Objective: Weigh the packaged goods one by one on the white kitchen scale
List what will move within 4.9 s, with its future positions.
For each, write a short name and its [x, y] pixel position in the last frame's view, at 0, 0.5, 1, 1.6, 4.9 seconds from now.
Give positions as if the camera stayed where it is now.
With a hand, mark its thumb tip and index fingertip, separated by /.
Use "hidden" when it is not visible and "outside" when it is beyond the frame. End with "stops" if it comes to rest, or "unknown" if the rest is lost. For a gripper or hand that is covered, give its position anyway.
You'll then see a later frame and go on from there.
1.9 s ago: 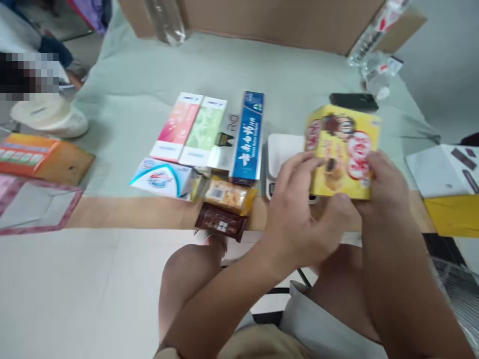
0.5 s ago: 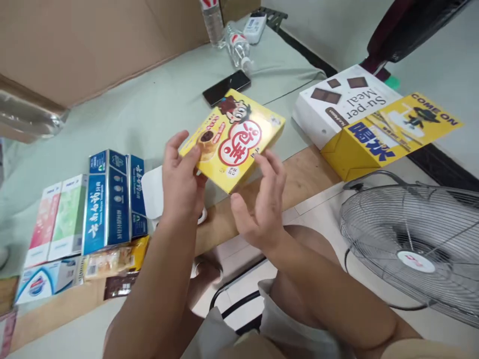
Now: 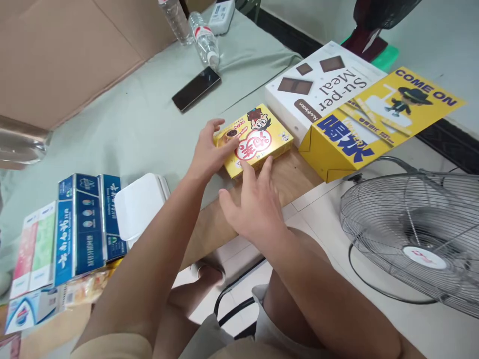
yellow cream puff snack box: [252, 140] [252, 135] [251, 132] [248, 130] [248, 130]
pink glass cup box: outside outside outside outside [150, 230]
left hand: [236, 140]/[226, 125] [237, 133]/[227, 121] [211, 123]/[200, 118] outside [96, 251]/[119, 230]
right hand: [221, 194]/[241, 163] [218, 186]/[236, 157] [215, 183]/[227, 160] [140, 274]/[159, 298] [141, 289]/[138, 275]

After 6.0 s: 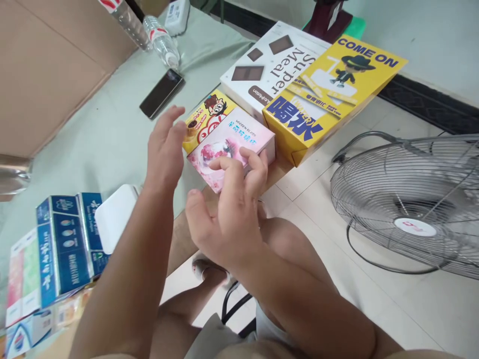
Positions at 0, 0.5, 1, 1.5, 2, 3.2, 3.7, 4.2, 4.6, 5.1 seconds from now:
yellow cream puff snack box: [207, 119] [217, 120] [220, 122] [211, 141] stops
pink glass cup box: [232, 150] [239, 153] [245, 153] [257, 162] stops
orange wrapped pack: hidden hidden hidden outside outside outside outside outside [96, 222] [97, 224]
left hand: [185, 118]/[191, 117] [214, 137]/[209, 124] [218, 138]/[213, 126] [151, 191]/[131, 221] [45, 330]/outside outside unknown
right hand: [196, 192]/[207, 166] [195, 191]/[204, 167] [201, 190]/[207, 170] [125, 286]/[161, 307] [78, 322]/[100, 343] outside outside outside [54, 270]/[87, 223] [98, 234]/[121, 212]

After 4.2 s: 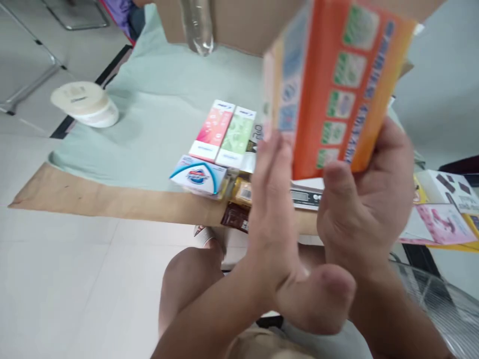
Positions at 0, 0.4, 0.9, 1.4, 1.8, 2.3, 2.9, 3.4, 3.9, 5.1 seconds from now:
orange wrapped pack: [337, 88] [345, 156] [336, 155] [326, 155] [360, 149] [401, 143] [423, 133] [414, 148] [421, 156] [421, 158]
right hand: [319, 160]/[351, 114] [361, 169]/[356, 156] [367, 171]/[347, 164] [354, 165]/[332, 155] [372, 168]/[362, 150] [403, 171]/[417, 148] outside [447, 180]/[441, 168] [440, 185]/[438, 171] [429, 235]/[441, 235]

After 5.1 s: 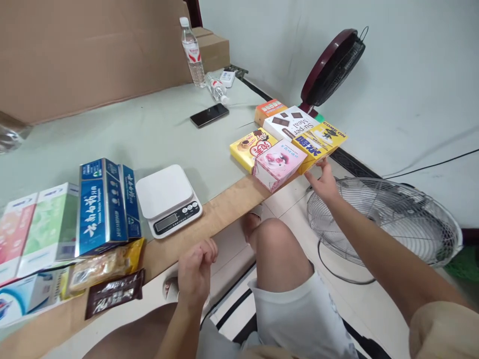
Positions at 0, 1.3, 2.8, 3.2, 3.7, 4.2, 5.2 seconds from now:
cream Dove jar: outside outside [23, 213] [163, 194] [156, 192] [185, 143] [249, 120]
left hand: [201, 243]/[205, 269] outside outside [35, 300]/[28, 291] [176, 206]/[129, 187] [209, 152]/[169, 127] [252, 117]/[242, 110]
right hand: [302, 172]/[312, 163] [134, 251]/[127, 245] [72, 226]/outside [156, 215]/[155, 185] [185, 183]/[182, 169] [228, 149]/[228, 130] [288, 124]/[278, 122]

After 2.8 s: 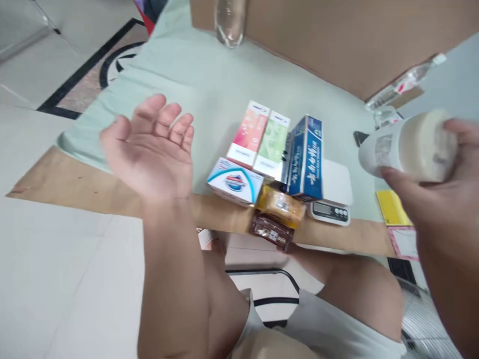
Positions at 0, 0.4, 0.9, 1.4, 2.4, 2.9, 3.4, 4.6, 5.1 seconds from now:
cream Dove jar: [410, 148] [389, 182] [402, 180] [457, 170] [423, 173] [420, 176] stops
white and blue Safeguard soap box: [235, 182] [235, 182] [235, 182] [235, 182] [235, 182] [235, 182] [235, 182] [244, 182] [401, 161]
left hand: [106, 106]/[156, 102] [421, 227]/[438, 221] [371, 202]/[361, 160] [422, 184]/[420, 141] [425, 174]/[412, 159] [437, 156]/[439, 157] [421, 213]/[458, 229] [229, 169]/[233, 181] unknown
right hand: [378, 171]/[438, 120] [346, 193]/[372, 174] [407, 196]/[398, 180] outside outside outside outside [274, 262]/[257, 212] [431, 236]/[414, 206]

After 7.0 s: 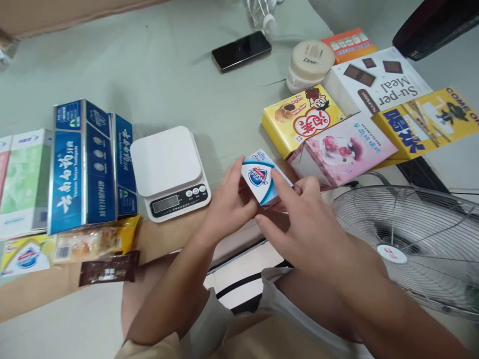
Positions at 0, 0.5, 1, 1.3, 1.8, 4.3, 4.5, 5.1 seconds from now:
white and blue Safeguard soap box: [263, 177] [275, 168] [274, 177] [273, 163] [276, 162] [278, 176] stops
yellow Safeguard soap box: [27, 256] [27, 256] [27, 256] [27, 256] [27, 256] outside [4, 310] [168, 153]
left hand: [258, 195]/[248, 154] [261, 187]/[249, 157] [259, 189]/[253, 169] [263, 186]/[258, 158] [268, 186]/[274, 164] unknown
right hand: [261, 214]/[267, 170] [270, 210]/[269, 182] [275, 200]/[267, 178] [272, 189]/[267, 166] [273, 192]/[266, 191] unknown

